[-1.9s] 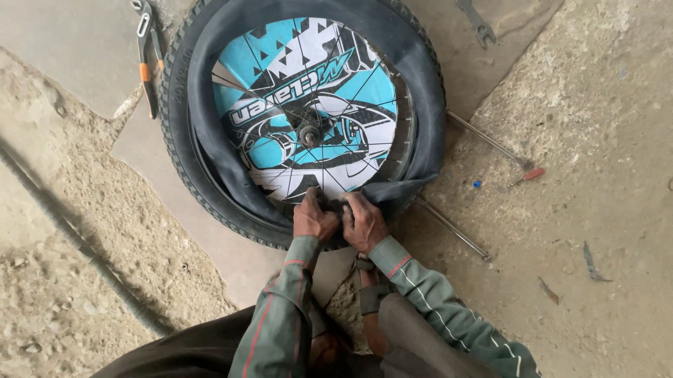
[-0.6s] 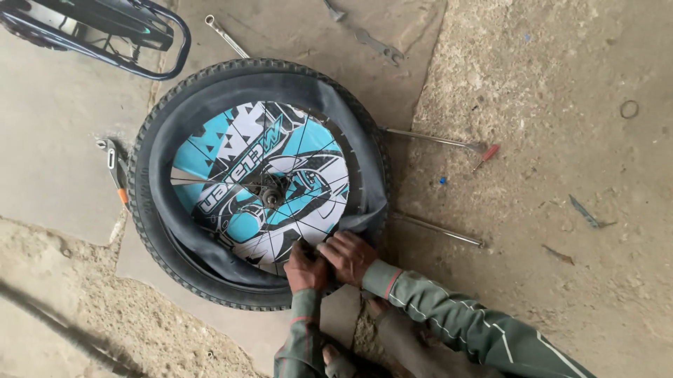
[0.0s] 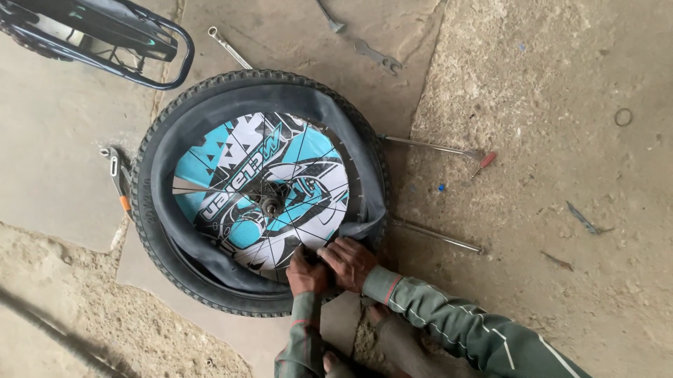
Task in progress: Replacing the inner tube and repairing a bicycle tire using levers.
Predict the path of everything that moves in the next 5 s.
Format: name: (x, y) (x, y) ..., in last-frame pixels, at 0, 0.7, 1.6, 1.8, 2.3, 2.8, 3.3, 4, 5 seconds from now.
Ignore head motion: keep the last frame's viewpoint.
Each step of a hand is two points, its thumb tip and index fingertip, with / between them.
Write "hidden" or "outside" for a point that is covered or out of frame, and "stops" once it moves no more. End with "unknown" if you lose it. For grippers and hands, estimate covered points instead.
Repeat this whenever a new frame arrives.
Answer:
dark rubber inner tube: (165, 206) (163, 210) (160, 198) (158, 201) (161, 210) (161, 211) (158, 210) (160, 210) (167, 228)

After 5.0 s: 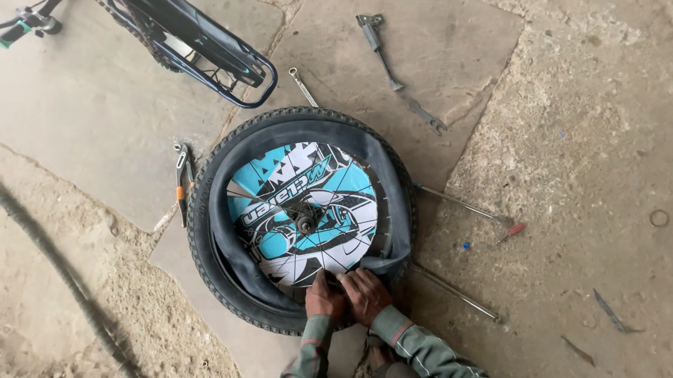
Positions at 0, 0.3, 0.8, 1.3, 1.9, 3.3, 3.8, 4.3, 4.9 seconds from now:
bicycle wheel with black tire and turquoise disc: (304, 222) (302, 222) (305, 224) (304, 222) (287, 220) (271, 222) (280, 222) (281, 219) (287, 221)
dark rubber inner tube: (220, 220) (218, 222) (222, 222) (219, 222) (201, 198) (245, 127) (198, 185) (199, 186) (204, 191)
left hand: (338, 283)/(331, 277) (337, 284)/(329, 278) (335, 288)/(325, 274) (337, 283)/(327, 275) (326, 280)/(319, 275) (319, 281)/(308, 279) (325, 283)/(309, 278) (328, 279)/(313, 273) (322, 280)/(307, 272)
right hand: (348, 291)/(341, 274) (346, 291)/(340, 274) (347, 290)/(340, 275) (346, 290)/(339, 273) (338, 288)/(331, 273) (328, 295)/(321, 277) (333, 291)/(329, 275) (335, 285)/(330, 272) (336, 285)/(331, 272)

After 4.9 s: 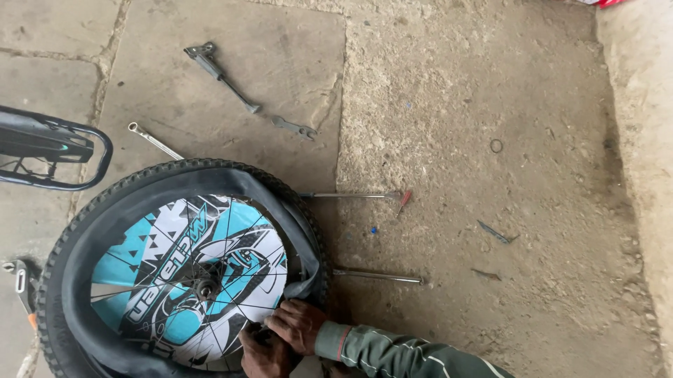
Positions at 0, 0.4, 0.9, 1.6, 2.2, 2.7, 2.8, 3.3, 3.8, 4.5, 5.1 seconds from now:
bicycle wheel with black tire and turquoise disc: (201, 286) (202, 288) (205, 288) (212, 281) (220, 284) (210, 280) (213, 277) (216, 276) (223, 291) (222, 291) (228, 294)
dark rubber inner tube: (77, 299) (73, 305) (79, 310) (96, 316) (125, 341) (130, 350) (132, 346) (136, 342) (135, 362) (139, 372) (148, 358)
left hand: (266, 327)/(247, 325) (276, 323)/(258, 324) (278, 328)/(262, 322) (282, 325)/(269, 323) (285, 327)/(272, 326) (282, 319)/(258, 314) (284, 318)/(259, 311) (284, 321)/(260, 309) (299, 314)/(288, 311) outside outside
right hand: (275, 329)/(266, 317) (277, 330)/(268, 320) (281, 332)/(270, 319) (287, 330)/(275, 317) (288, 331)/(274, 321) (278, 333)/(265, 323) (278, 332)/(267, 321) (282, 324)/(270, 316) (286, 304)/(277, 297) outside/(271, 357) outside

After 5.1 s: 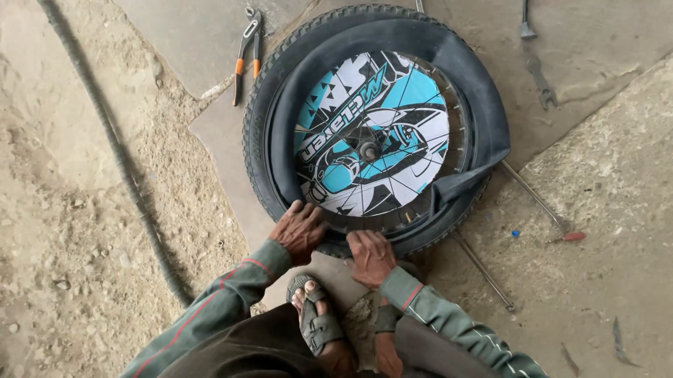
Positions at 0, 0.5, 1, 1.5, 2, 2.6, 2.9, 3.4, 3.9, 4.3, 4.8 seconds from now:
dark rubber inner tube: (282, 136) (289, 120) (288, 87) (299, 74) (302, 87) (279, 106) (271, 119) (281, 127) (286, 139) (295, 192) (287, 195)
left hand: (306, 244)/(317, 228) (336, 255)/(337, 237) (362, 254)/(371, 216) (327, 242)/(340, 225) (331, 250)/(340, 232) (362, 248)/(373, 204) (349, 261)/(360, 217) (347, 251)/(360, 233) (358, 259)/(362, 241) (390, 257)/(389, 222) (355, 240)/(360, 218)
right hand: (347, 260)/(351, 240) (388, 252)/(375, 236) (389, 251)/(385, 223) (375, 259)/(375, 234) (385, 255)/(384, 244) (400, 239)/(402, 219) (390, 247)/(399, 218) (404, 254)/(398, 231) (410, 244)/(402, 238) (415, 239)/(414, 214) (395, 251)/(400, 220)

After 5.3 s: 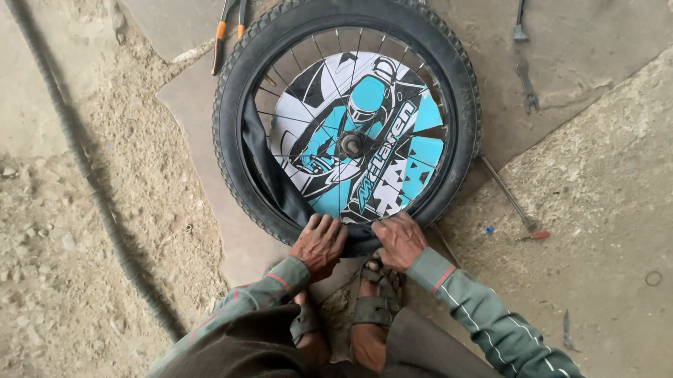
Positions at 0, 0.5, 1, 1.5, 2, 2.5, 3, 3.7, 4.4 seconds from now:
dark rubber inner tube: (270, 176) (269, 174) (288, 199) (284, 198) (280, 200) (308, 221) hidden hidden hidden
left hand: (335, 255)/(340, 227) (334, 252)/(343, 238) (376, 263)/(382, 228) (343, 255)/(348, 220) (341, 252)/(348, 229) (371, 265)/(373, 228) (333, 241)/(340, 223) (333, 250)/(341, 234) (340, 249)/(342, 238)
right hand: (380, 250)/(378, 228) (381, 256)/(372, 234) (420, 233)/(410, 215) (386, 255)/(380, 227) (388, 253)/(382, 234) (392, 245)/(382, 222) (390, 250)/(380, 229) (391, 250)/(377, 231) (384, 251)/(380, 239)

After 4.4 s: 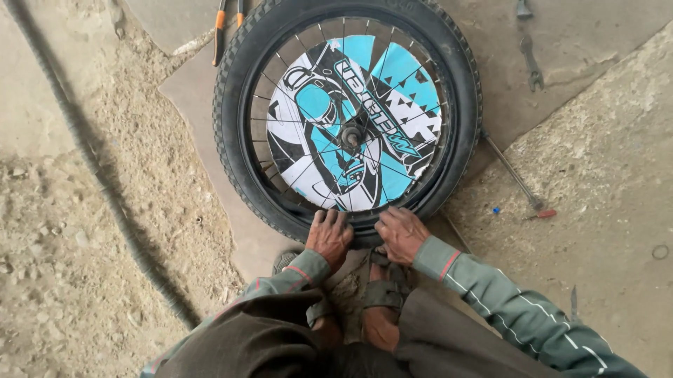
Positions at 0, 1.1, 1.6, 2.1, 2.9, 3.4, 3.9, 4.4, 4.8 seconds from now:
bicycle wheel with black tire and turquoise disc: (351, 132) (356, 128) (355, 129) (356, 129) (349, 129) (347, 124) (335, 122) (356, 123) (339, 123)
steel tire lever rod: (457, 233) (457, 233) (457, 233) (457, 233) (457, 233) (457, 233) (457, 233) (517, 242) (383, 196)
left hand: (344, 240)/(346, 229) (331, 249)/(332, 220) (339, 247)/(331, 227) (290, 184)/(230, 182) (288, 181)/(226, 181) (276, 183)/(229, 184) (279, 200)/(244, 201) (298, 201)/(264, 200) (290, 202)/(264, 203)
right hand: (388, 242)/(384, 230) (399, 233)/(396, 226) (398, 237)/(395, 229) (388, 252)/(382, 219) (385, 248)/(377, 219) (386, 236)/(375, 224) (466, 243)/(478, 229) (494, 250)/(504, 250) (396, 198)/(396, 191)

